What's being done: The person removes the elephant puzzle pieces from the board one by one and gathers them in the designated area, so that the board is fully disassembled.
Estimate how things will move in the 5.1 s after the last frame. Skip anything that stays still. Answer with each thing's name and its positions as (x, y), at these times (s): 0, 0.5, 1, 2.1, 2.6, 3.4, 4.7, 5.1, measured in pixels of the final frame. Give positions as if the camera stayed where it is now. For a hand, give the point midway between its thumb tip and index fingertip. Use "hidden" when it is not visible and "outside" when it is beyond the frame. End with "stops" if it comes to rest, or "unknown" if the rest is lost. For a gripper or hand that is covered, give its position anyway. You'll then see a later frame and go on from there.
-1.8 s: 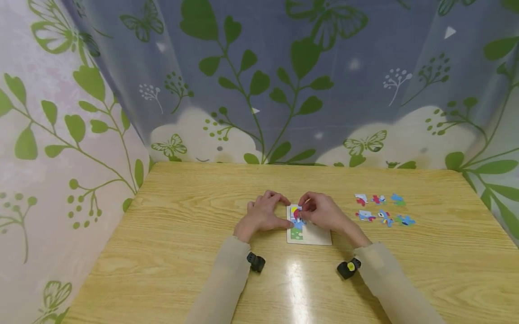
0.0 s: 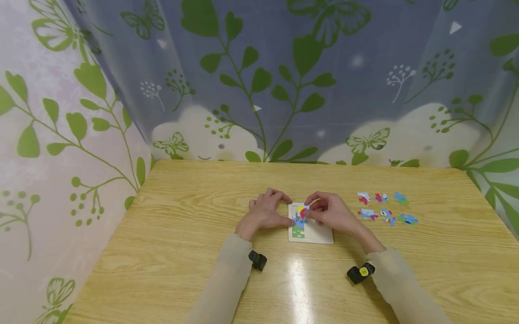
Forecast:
yellow and red puzzle piece: (304, 212) (315, 215) (328, 222) (364, 234) (370, 234) (372, 233) hidden (372, 232)
right hand: (304, 207) (315, 212) (328, 218) (360, 226) (364, 226) (366, 225) (320, 215) (308, 215)

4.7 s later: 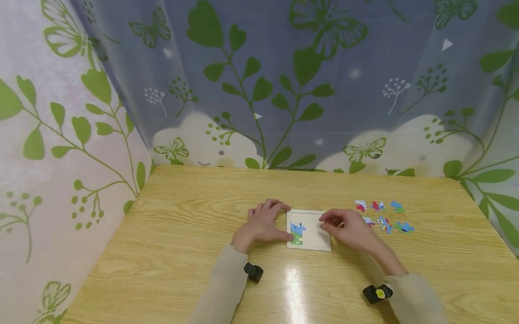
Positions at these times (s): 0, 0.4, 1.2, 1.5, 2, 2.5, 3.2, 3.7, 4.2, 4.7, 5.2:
blue puzzle piece: (297, 229) (297, 229) (297, 229) (298, 229) (297, 228) (297, 227) (297, 228) (300, 227) (310, 229) (323, 232) (337, 233)
right hand: (318, 221) (307, 221) (298, 224) (298, 225) (298, 223) (298, 222) (297, 221) (301, 221) (310, 223) (322, 225) (336, 226)

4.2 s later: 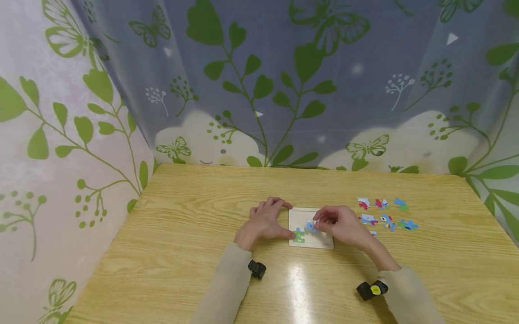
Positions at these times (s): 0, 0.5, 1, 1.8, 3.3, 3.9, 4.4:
blue puzzle piece: (312, 227) (325, 230) (340, 232) (372, 237) (392, 241) stops
right hand: (313, 221) (325, 224) (339, 225) (368, 228) (388, 234) (389, 232) (370, 226)

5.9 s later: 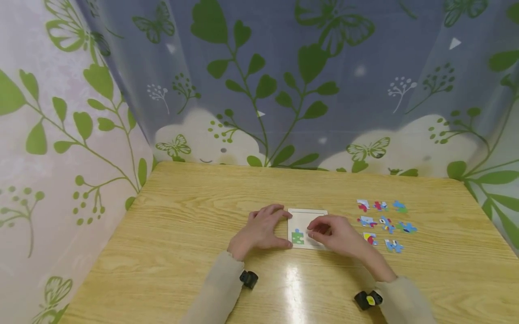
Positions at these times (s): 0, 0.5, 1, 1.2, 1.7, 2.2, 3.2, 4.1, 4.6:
green puzzle piece: (298, 238) (298, 238) (297, 238) (298, 237) (299, 237) (299, 238) (305, 238) (343, 238) (363, 239)
right hand: (307, 230) (302, 235) (301, 235) (301, 235) (304, 232) (304, 232) (307, 230) (342, 230) (361, 230)

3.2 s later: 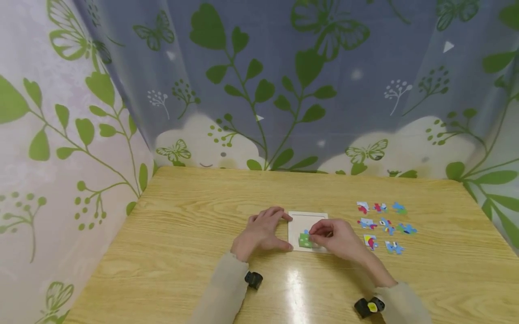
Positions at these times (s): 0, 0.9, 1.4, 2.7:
green puzzle piece: (305, 240) (343, 240) (363, 241) (409, 245)
right hand: (307, 233) (342, 232) (361, 232) (404, 238)

